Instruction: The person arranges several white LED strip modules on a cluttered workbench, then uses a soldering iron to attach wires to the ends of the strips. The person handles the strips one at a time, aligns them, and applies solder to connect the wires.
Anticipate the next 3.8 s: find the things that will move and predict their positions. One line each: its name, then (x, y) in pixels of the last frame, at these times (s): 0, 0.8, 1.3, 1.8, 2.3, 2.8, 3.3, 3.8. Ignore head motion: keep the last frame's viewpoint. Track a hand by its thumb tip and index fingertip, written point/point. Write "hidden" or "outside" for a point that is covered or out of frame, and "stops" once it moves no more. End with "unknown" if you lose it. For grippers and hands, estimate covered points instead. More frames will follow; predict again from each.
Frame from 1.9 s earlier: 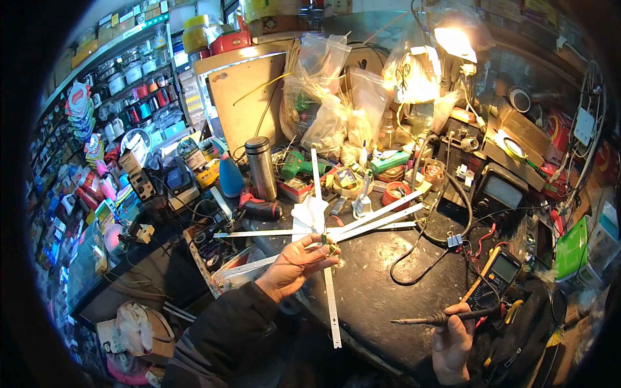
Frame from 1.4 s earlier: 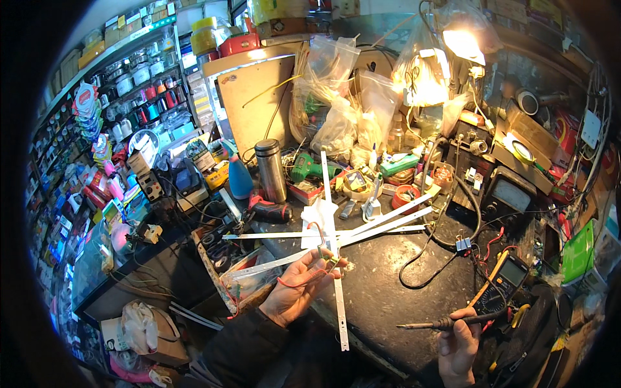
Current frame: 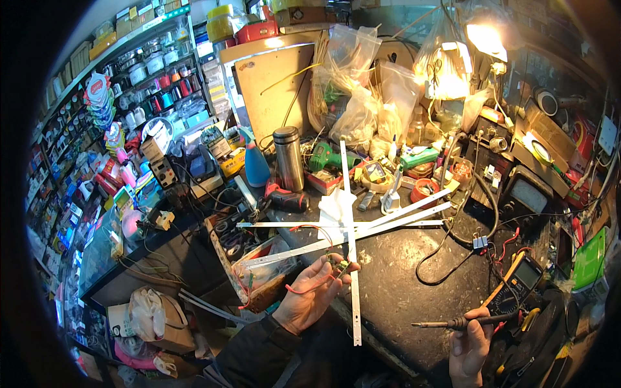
soldering iron: (464, 322) (465, 323) (466, 323) (473, 317) (474, 310) (479, 306) (474, 310) (465, 317)
small circuit board with red wires: (339, 267) (345, 264) (346, 262) (196, 279) hidden hidden hidden hidden
left hand: (323, 262)/(340, 259) (340, 269)/(346, 260) (343, 269)/(345, 259) (199, 290)/(197, 282) (225, 342)/(223, 337) (224, 336)/(220, 331) (207, 309)/(204, 302) (337, 260)/(326, 251)
right hand: (476, 318)/(473, 314) (479, 317)/(475, 313) (479, 317)/(476, 313) (488, 316)/(478, 309) (488, 306)/(483, 298) (487, 307)/(476, 299) (483, 305)/(481, 301) (476, 315)/(472, 310)

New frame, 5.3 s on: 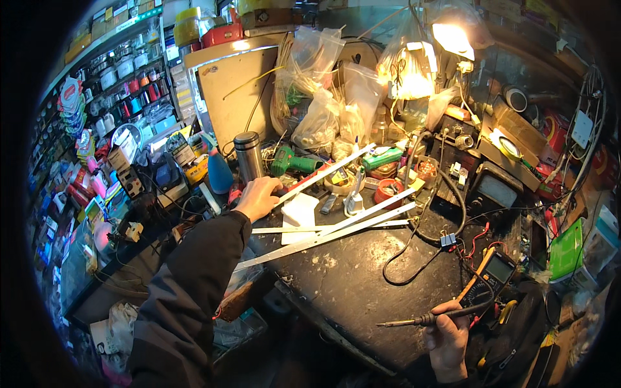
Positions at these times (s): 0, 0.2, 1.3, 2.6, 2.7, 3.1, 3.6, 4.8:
soldering iron: (433, 318) (430, 320) (434, 326) (461, 317) (459, 316) (443, 311) (444, 312) (440, 316)
white LED strip with small green board: (325, 239) (325, 239) (283, 270) (308, 265) (299, 278) (295, 281) (298, 284) (297, 288)
left hand: (279, 198)/(279, 188) (292, 218)/(289, 210) (266, 275)/(280, 263) (409, 317)/(419, 305) (393, 340)/(410, 328) (378, 349)/(390, 335) (390, 350)/(397, 326) (382, 344)/(390, 333)
right hand: (442, 314)/(439, 310) (442, 314)/(439, 310) (446, 322)/(440, 314) (481, 310)/(468, 305) (475, 310)/(464, 306) (447, 307)/(445, 302) (446, 309)/(446, 304) (434, 316)/(437, 311)

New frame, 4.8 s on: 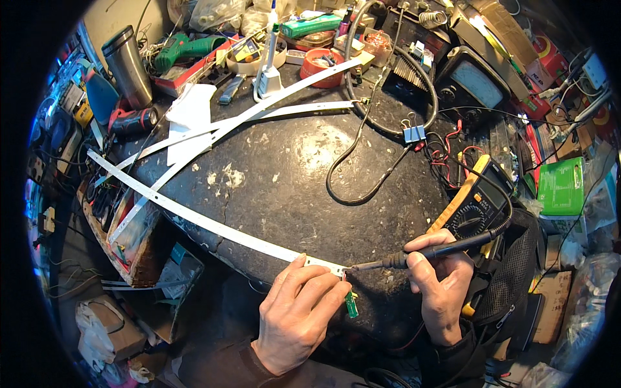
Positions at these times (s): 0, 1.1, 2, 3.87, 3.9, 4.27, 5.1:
left hand: (336, 302)/(345, 285) (336, 305)/(356, 284) (339, 308)/(350, 290) (341, 309)/(360, 291) (341, 309)/(360, 292) (338, 309)/(354, 298) (337, 310)/(353, 300)

